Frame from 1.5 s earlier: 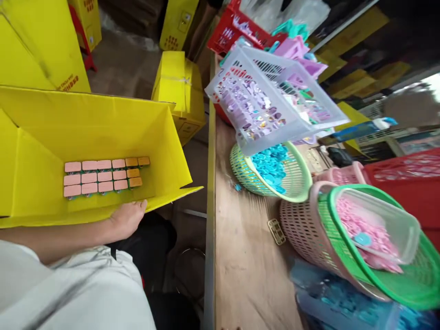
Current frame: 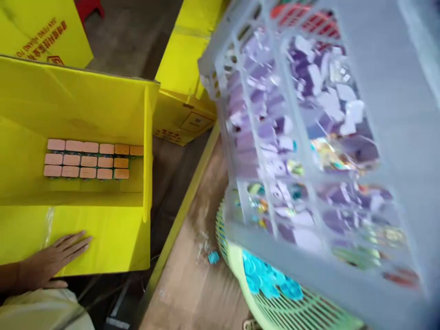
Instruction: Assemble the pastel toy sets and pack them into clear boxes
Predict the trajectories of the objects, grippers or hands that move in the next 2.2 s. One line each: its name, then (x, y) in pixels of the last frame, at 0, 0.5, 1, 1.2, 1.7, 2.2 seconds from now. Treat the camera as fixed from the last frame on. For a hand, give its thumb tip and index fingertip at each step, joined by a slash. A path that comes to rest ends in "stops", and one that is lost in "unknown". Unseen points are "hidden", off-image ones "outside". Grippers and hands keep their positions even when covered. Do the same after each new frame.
large open yellow carton: (79, 165) (18, 156) (115, 143) stops
left hand: (65, 270)/(90, 247) (66, 266)/(86, 257) unknown

